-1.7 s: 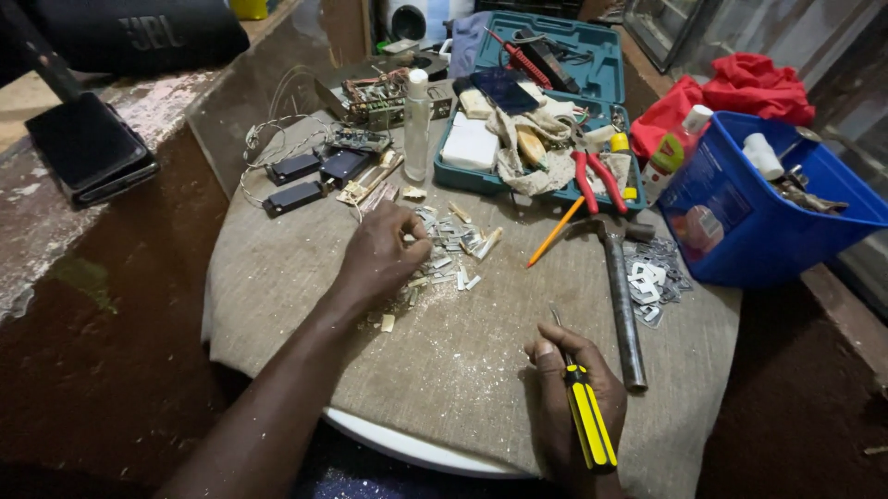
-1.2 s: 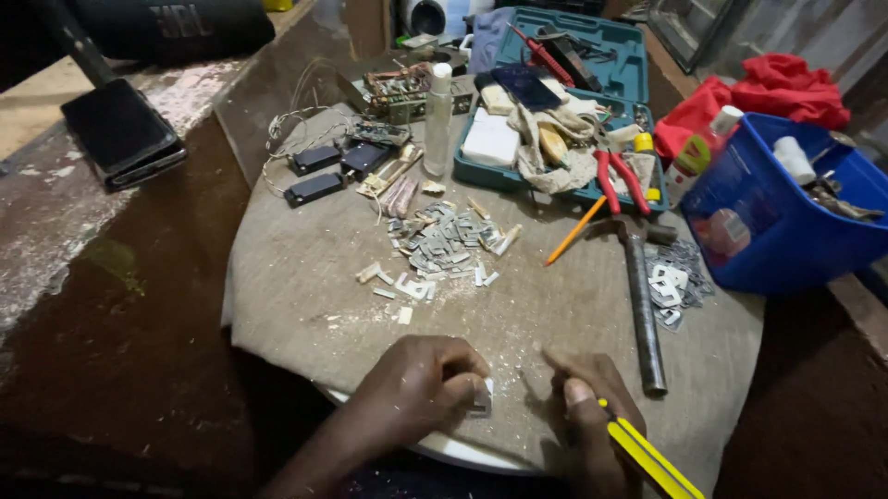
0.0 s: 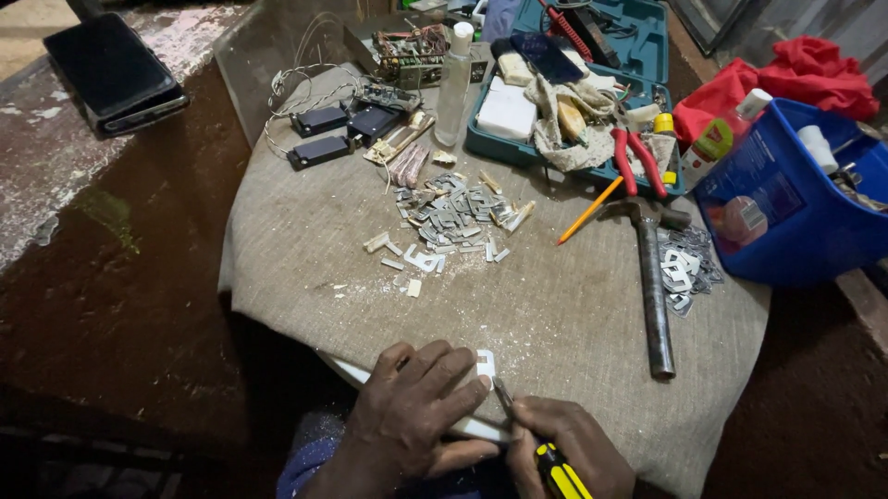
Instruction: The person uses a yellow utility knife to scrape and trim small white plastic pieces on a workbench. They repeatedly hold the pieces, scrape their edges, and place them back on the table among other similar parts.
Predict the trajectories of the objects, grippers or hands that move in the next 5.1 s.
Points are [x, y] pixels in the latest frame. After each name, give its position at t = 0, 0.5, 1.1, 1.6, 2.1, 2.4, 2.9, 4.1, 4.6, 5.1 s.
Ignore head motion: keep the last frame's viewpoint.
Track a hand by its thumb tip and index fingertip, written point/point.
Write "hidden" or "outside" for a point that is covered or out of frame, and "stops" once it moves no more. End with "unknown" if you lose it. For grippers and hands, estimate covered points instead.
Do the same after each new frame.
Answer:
yellow and black screwdriver: [551, 463] [543, 463] [534, 458] [529, 446] [524, 446] [524, 444] [523, 450] [532, 443] [524, 446] [553, 431]
right hand: [521, 423]/[510, 414] [513, 426]/[507, 404] [508, 421]/[506, 399] [503, 415]/[496, 393] [497, 413]/[493, 392] [503, 430]/[495, 390] [501, 419]/[494, 393] [508, 409]/[502, 385] [498, 412]/[492, 390] [515, 397]/[511, 377]

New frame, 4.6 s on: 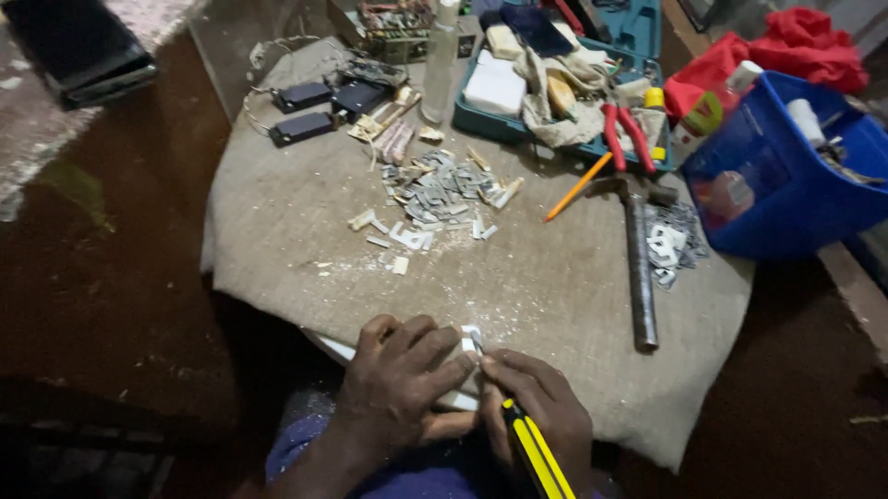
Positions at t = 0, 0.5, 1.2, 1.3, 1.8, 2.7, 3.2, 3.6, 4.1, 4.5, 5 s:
yellow and black screwdriver: [516, 419] [545, 404] [564, 335] [568, 339] [580, 348] [570, 283] [635, 287] [644, 288] [547, 440] [562, 423] [605, 402]
white E-shaped plate: [470, 342] [471, 342] [472, 349] [473, 351] [472, 347] [473, 347] [473, 351] [479, 366] [480, 354] [483, 355] [475, 346]
left hand: [487, 415]/[470, 360] [490, 419]/[470, 361] [493, 428]/[470, 366] [496, 429]/[471, 367] [494, 425]/[474, 363] [499, 427]/[473, 368] [470, 381]/[468, 358] [483, 400]/[461, 379] [492, 409]/[477, 361] [489, 391]/[487, 353] [482, 380]/[485, 366]
right hand: [491, 386]/[484, 365] [508, 372]/[503, 352] [515, 328]/[508, 333] [524, 328]/[513, 340] [530, 334]/[521, 350] [526, 297]/[519, 314] [588, 275]/[587, 286] [597, 275]/[590, 288] [512, 412]/[510, 399] [524, 395]/[523, 386] [552, 369]/[549, 361]

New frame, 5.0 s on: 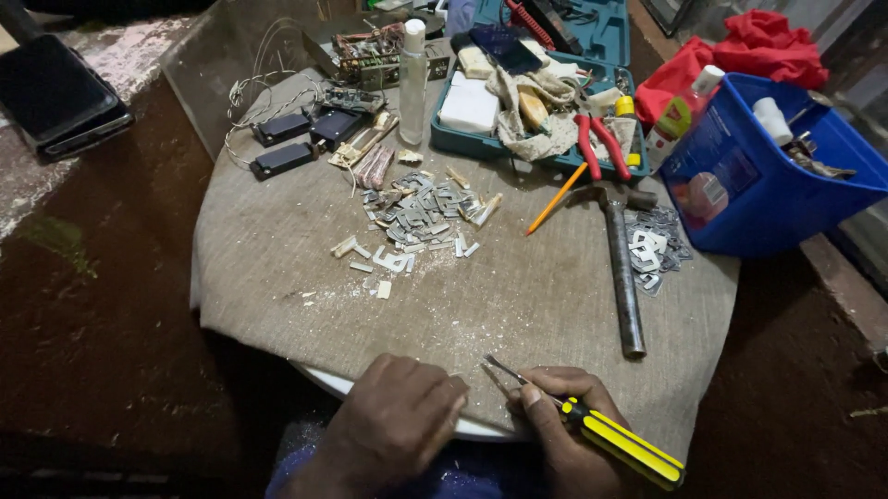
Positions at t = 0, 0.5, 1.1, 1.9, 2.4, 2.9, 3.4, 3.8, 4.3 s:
yellow and black screwdriver: [584, 417] [565, 430] [522, 465] [504, 417] [595, 400] [594, 391] [519, 362] [737, 280] [710, 311]
left hand: [461, 404]/[462, 389] [426, 342]/[440, 318] [449, 413]/[441, 382] [453, 419]/[437, 393] [455, 399]/[437, 355] [459, 400]/[442, 360] [443, 375]/[451, 362] [458, 381]/[466, 347] [427, 343]/[429, 327]
right hand: [530, 387]/[527, 379] [511, 404]/[516, 393] [484, 415]/[486, 424] [466, 389]/[467, 381] [552, 377]/[532, 386] [556, 372]/[535, 386] [487, 370]/[483, 363] [677, 270]/[674, 274] [667, 289]/[640, 291]

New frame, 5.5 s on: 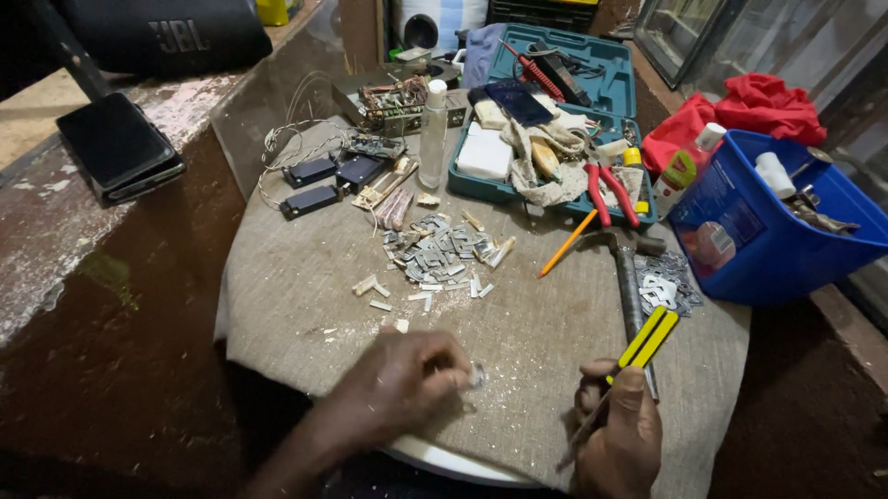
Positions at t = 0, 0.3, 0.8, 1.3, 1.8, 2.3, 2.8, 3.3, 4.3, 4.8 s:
yellow and black screwdriver: [624, 367] [593, 413] [544, 472] [525, 481] [524, 478] [520, 468] [521, 476] [530, 474] [524, 473] [535, 480]
white E-shaped plate: [475, 376] [469, 385] [471, 391] stops
left hand: [465, 375]/[464, 384] [459, 393]/[461, 380] [460, 400]/[457, 394] [455, 407]/[446, 403] [456, 408]/[449, 402] [459, 407]/[450, 401] [459, 404]/[450, 399] [458, 407]/[450, 400] [455, 404]/[448, 397] [449, 404]/[456, 393]
right hand: [638, 371]/[585, 377] [555, 400]/[567, 392] [503, 439]/[517, 441] [493, 436]/[498, 453] [492, 439]/[492, 450] [488, 438]/[494, 442] [486, 438]/[488, 437] [496, 438]/[497, 444] [491, 446]/[493, 453] [498, 443]/[502, 441]

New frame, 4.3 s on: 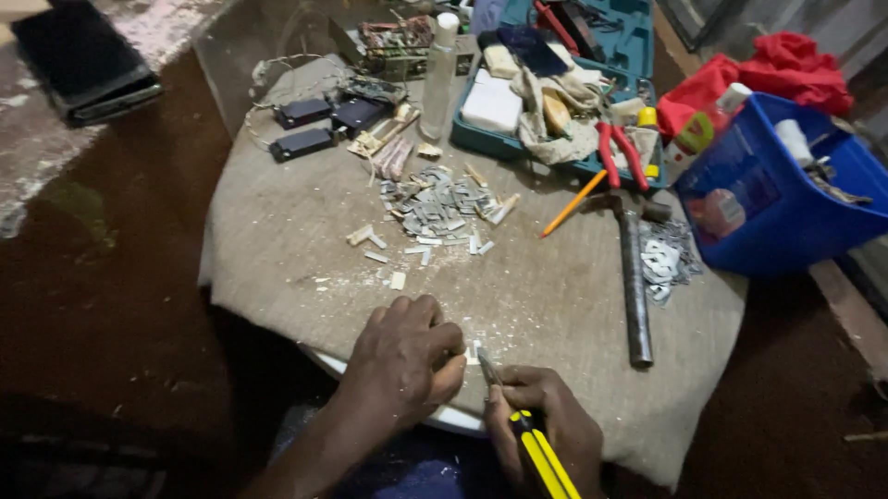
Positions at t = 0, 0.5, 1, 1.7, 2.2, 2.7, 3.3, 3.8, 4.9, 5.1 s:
yellow and black screwdriver: [529, 432] [539, 440] [532, 434] [536, 446] [530, 444] [529, 426] [597, 417] [534, 445] [533, 422] [535, 426]
left hand: [457, 362]/[451, 355] [451, 362]/[459, 351] [448, 363]/[465, 350] [453, 363]/[462, 353] [454, 368]/[462, 360] [451, 367]/[455, 360] [442, 334]/[456, 309] [438, 364]/[451, 351] [445, 356]/[448, 358] [439, 361]/[447, 361]
right hand: [496, 405]/[498, 411] [504, 402]/[506, 401] [496, 396]/[498, 398] [503, 398]/[508, 409] [498, 398]/[509, 411] [491, 389]/[498, 397] [543, 372]/[536, 376] [490, 417]/[495, 405] [487, 398]/[489, 395] [491, 403]/[488, 401]

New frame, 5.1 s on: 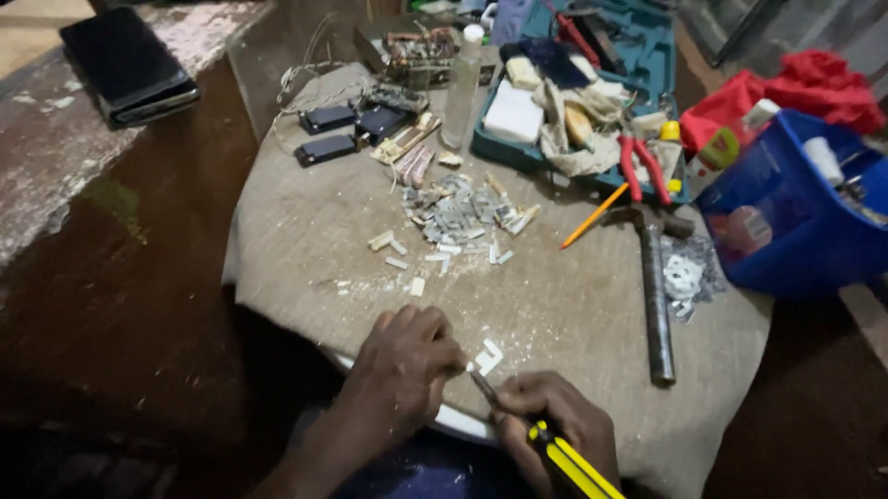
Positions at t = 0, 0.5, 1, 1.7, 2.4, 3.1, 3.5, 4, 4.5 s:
yellow and black screwdriver: [547, 439] [580, 437] [616, 412] [639, 385] [597, 328] [564, 325] [562, 319] [565, 312] [570, 309]
white E-shaped plate: [486, 359] [484, 360] [486, 363] [490, 338] stops
left hand: [450, 370]/[458, 370] [443, 363]/[458, 359] [483, 362]/[491, 354] [479, 338]/[508, 300] [476, 327]/[478, 324] [466, 331]/[479, 334] [468, 329]/[476, 334] [466, 331]/[474, 335] [472, 326]/[475, 331]
right hand: [502, 414]/[499, 412] [522, 401]/[525, 401] [548, 380]/[553, 369] [580, 369]/[568, 370] [549, 323]/[524, 339] [521, 330]/[513, 336] [517, 328]/[513, 336] [522, 321]/[516, 332] [522, 320]/[513, 334]

